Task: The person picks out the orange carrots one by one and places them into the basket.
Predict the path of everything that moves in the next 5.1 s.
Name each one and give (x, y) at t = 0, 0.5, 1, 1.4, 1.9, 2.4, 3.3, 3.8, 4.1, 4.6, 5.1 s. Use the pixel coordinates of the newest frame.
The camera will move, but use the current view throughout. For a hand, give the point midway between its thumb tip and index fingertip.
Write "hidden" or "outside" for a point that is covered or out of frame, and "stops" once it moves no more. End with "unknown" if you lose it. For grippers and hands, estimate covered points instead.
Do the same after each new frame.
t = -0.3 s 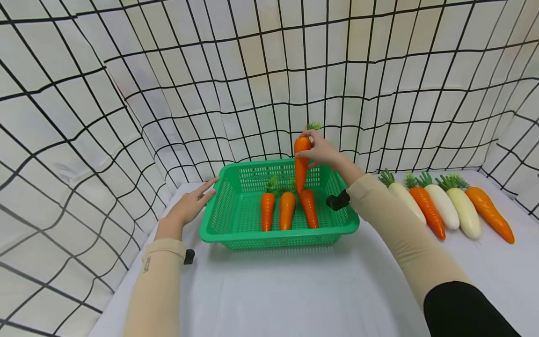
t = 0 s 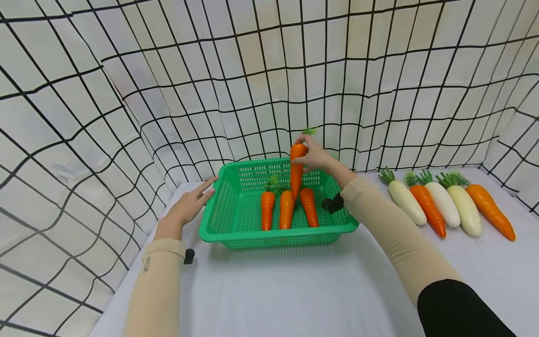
red-orange carrot: (296, 170) (296, 188) (300, 200) (303, 203) stops
red-orange carrot: (310, 207) (310, 207) (318, 207) stops
right hand: (284, 153) (282, 173) (284, 184) (289, 188) (292, 187) (295, 174) (334, 159) (371, 169) (392, 175) (409, 182) (410, 189)

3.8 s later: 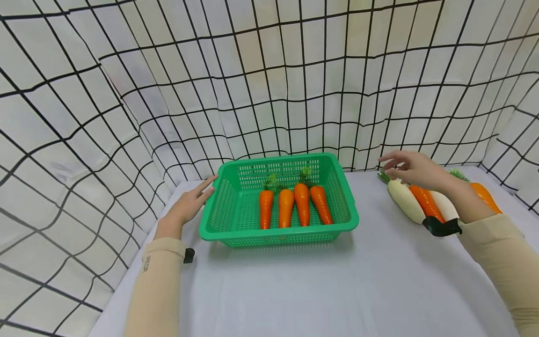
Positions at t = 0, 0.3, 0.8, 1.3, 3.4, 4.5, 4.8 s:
red-orange carrot: (427, 204) (427, 204) (427, 204) (427, 204) hidden (393, 176) (372, 170)
right hand: (370, 168) (391, 174) (408, 181) (409, 188) unknown

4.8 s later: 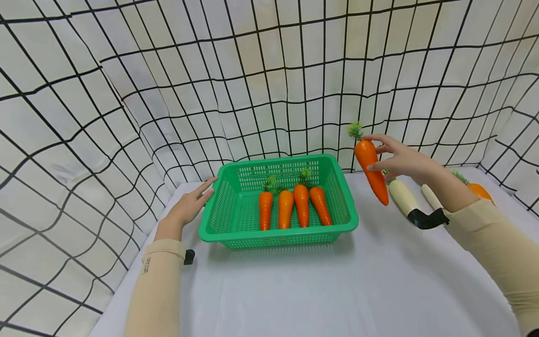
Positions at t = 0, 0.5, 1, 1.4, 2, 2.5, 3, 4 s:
red-orange carrot: (371, 170) (336, 165) (306, 165) (294, 170) (282, 180) (277, 188) (273, 199) (266, 212)
red-orange carrot: (266, 211) (266, 211) (266, 211) (266, 211) (266, 211) (266, 211) (260, 211) (251, 210)
right hand: (353, 152) (319, 146) (291, 149) (279, 154) (269, 163) (265, 173) (264, 180) (261, 197)

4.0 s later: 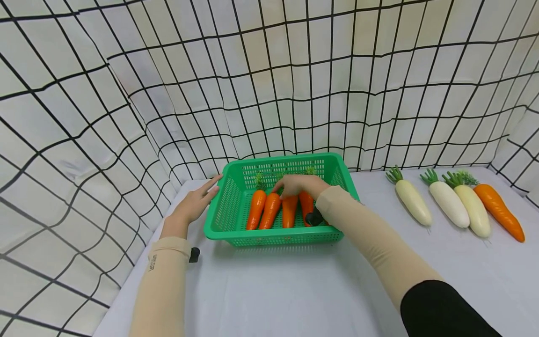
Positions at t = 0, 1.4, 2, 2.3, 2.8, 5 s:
right hand: (265, 195) (287, 171) (324, 164) (351, 161) (405, 159) unknown

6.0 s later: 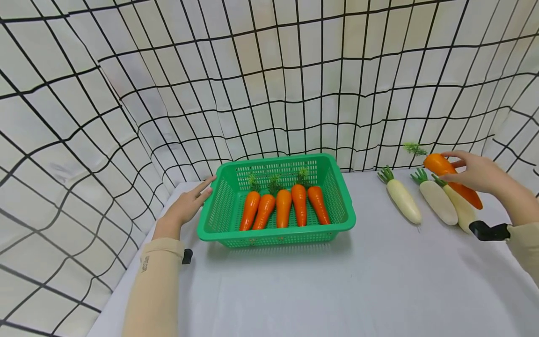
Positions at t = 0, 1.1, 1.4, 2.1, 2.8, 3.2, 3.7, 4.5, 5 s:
light orange carrot: (453, 179) (382, 168) (361, 169) (328, 165) (284, 175) (274, 182) (257, 189) (245, 196) (238, 203)
right hand: (428, 167) (359, 157) (341, 150) (311, 146) (268, 157) (259, 165) (243, 171) (232, 179) (230, 187)

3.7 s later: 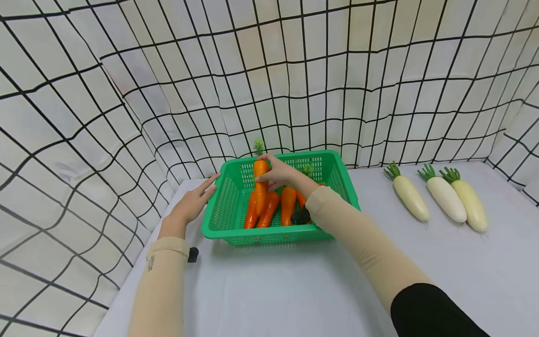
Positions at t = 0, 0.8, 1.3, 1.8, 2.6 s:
light orange carrot: (261, 186) (249, 193) (242, 201) (239, 209) (239, 209)
right hand: (247, 168) (236, 177) (234, 184) (237, 194) unknown

